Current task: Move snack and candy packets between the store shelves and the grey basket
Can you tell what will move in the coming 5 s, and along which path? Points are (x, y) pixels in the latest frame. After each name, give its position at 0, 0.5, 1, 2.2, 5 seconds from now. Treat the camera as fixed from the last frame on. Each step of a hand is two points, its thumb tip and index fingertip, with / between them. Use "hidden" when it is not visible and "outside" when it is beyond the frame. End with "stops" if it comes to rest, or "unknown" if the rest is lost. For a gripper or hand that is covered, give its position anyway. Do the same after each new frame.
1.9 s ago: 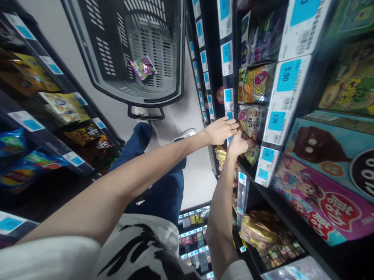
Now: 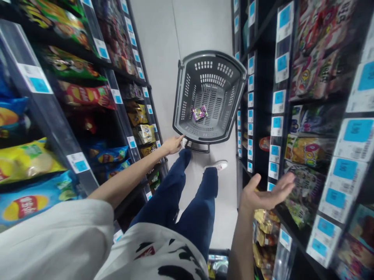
purple candy packet: (200, 114) (200, 114) (197, 114) (282, 216) hidden
left hand: (180, 145)/(185, 135) (194, 127)/(194, 124) (198, 114)/(199, 113) (291, 194)/(298, 169) (251, 174)/(266, 171)
right hand: (256, 176)/(295, 180) (208, 138)/(207, 135) (209, 136)/(208, 138) (294, 220)/(287, 210) (253, 198)/(270, 191)

